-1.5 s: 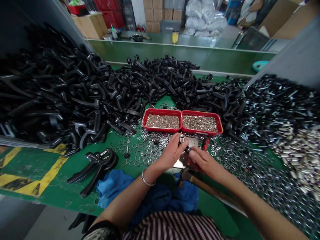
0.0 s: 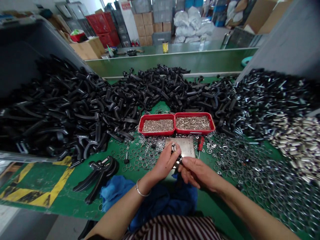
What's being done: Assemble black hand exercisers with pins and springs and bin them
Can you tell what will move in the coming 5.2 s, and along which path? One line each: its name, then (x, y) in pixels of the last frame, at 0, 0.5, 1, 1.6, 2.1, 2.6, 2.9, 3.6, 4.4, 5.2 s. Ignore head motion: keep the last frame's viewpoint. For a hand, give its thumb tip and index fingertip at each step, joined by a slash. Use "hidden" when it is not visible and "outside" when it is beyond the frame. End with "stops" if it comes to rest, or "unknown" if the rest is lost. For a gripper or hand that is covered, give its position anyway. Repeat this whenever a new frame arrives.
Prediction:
black exerciser handle with silver spring: (174, 158) (176, 156) (176, 154) (176, 154) (178, 156) (178, 156) (180, 158) (189, 163) (182, 164) (189, 172)
black hooked exerciser handle: hidden hidden hidden hidden hidden hidden hidden hidden (120, 88) (176, 152)
wooden-handled claw hammer: (211, 190) (211, 190) (210, 188) (220, 192) (222, 179) (213, 170) (212, 160) (211, 163) stops
left hand: (179, 149)/(180, 152) (187, 150)/(185, 152) (185, 124)/(186, 126) (186, 134)/(186, 136) (182, 147)/(180, 149) (182, 165)/(182, 143) (187, 171)/(181, 146) (134, 109)/(137, 109) (132, 95)/(127, 90) (180, 148)/(184, 158)
right hand: (183, 158)/(179, 170) (184, 159)/(186, 162) (208, 193)/(203, 181) (212, 181)/(211, 187) (212, 173)/(210, 170) (204, 166)/(203, 167) (204, 159)/(202, 147) (197, 166)/(194, 157) (189, 149)/(183, 155) (187, 151)/(190, 155)

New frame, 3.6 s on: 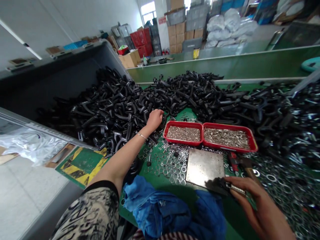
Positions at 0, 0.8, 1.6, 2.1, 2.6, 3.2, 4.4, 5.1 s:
black exerciser handle with silver spring: (220, 186) (210, 185) (219, 197) (217, 195) (216, 204) (208, 181) stops
black hooked exerciser handle: hidden (154, 95) (203, 168) (203, 169) (208, 187) (198, 169) (198, 169) (203, 166)
left hand: (162, 115)/(164, 114) (163, 102)/(160, 97) (211, 165)/(214, 178) (210, 171)/(209, 171) (223, 207)/(215, 179) (213, 138)/(210, 139) (192, 161)/(191, 163) (204, 166)/(204, 169)
right hand: (232, 194)/(228, 181) (221, 169)/(212, 174) (218, 171)/(222, 176) (217, 176)/(221, 183) (213, 183)/(208, 185) (222, 136)/(223, 137) (219, 159)/(217, 162) (230, 168)/(231, 164)

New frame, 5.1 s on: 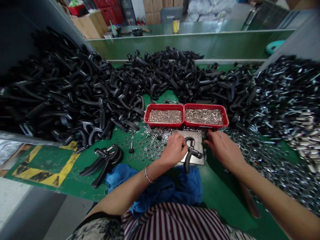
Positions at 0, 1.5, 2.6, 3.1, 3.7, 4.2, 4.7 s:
black exerciser handle with silver spring: (189, 156) (187, 152) (181, 150) stops
black hooked exerciser handle: (185, 145) (182, 143) (192, 150) stops
wooden-handled claw hammer: (235, 172) (239, 183) (253, 166) stops
left hand: (185, 144)/(185, 147) (184, 153)/(184, 137) (185, 154)/(183, 143) (168, 123)/(169, 122) (155, 115)/(156, 117) (154, 114)/(156, 114) (162, 119)/(161, 120)
right hand: (207, 143)/(208, 139) (218, 168)/(210, 155) (209, 139)/(215, 140) (211, 134)/(214, 133) (172, 118)/(174, 119) (190, 126)/(191, 127) (204, 144)/(205, 146)

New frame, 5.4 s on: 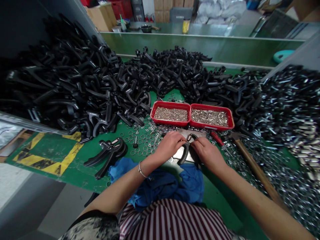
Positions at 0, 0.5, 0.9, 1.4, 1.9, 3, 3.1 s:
wooden-handled claw hammer: (255, 167) (255, 167) (261, 168) (243, 175) (237, 164) (233, 169) (239, 171)
left hand: (186, 142)/(186, 143) (191, 146)/(190, 144) (188, 142)/(190, 138) (165, 112)/(165, 115) (175, 125)/(176, 125) (193, 135)/(190, 135) (193, 137)/(190, 133)
right hand: (194, 146)/(192, 146) (224, 152)/(219, 143) (242, 153)/(244, 150) (221, 161)/(222, 166) (212, 152)/(213, 157) (217, 152)/(215, 157) (218, 150)/(218, 158)

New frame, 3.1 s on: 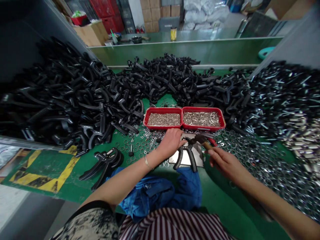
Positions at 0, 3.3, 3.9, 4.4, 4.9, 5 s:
wooden-handled claw hammer: (229, 171) (233, 184) stops
black exerciser handle: hidden (143, 141) (133, 136) (143, 143) (183, 141) (183, 143)
silver metal spring: hidden hidden hidden (290, 147) (197, 140) (196, 141)
left hand: (186, 140)/(183, 135) (145, 143)/(149, 137) (140, 140)/(140, 136) (155, 140)/(152, 137) (197, 139)/(195, 136) (195, 141)/(194, 138)

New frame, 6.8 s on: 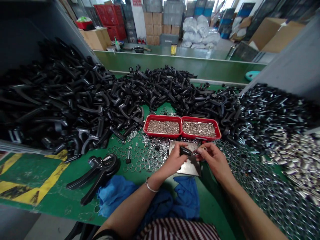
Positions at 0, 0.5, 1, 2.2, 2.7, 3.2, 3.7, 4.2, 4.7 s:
black exerciser handle: (184, 153) (190, 165) (180, 161) (187, 158) (185, 165) (186, 159) (186, 154) (180, 161) (178, 159)
silver metal spring: (195, 153) (199, 155) (180, 141) (187, 146) (188, 159) (184, 149) (180, 139) (180, 143) (180, 151)
adjusting screw with black knob: hidden hidden hidden hidden hidden hidden (203, 147) (192, 158) (189, 159)
left hand: (186, 157)/(186, 146) (199, 170)/(197, 156) (184, 146)/(185, 149) (191, 149)/(192, 149) (191, 159)/(191, 160) unknown
right hand: (199, 149)/(200, 149) (198, 152)/(198, 152) (220, 159)/(218, 159) (196, 158)/(192, 155) (194, 162)/(188, 168) (240, 141)/(239, 139) (210, 148)/(210, 144) (192, 164)/(191, 161) (194, 156)/(187, 171)

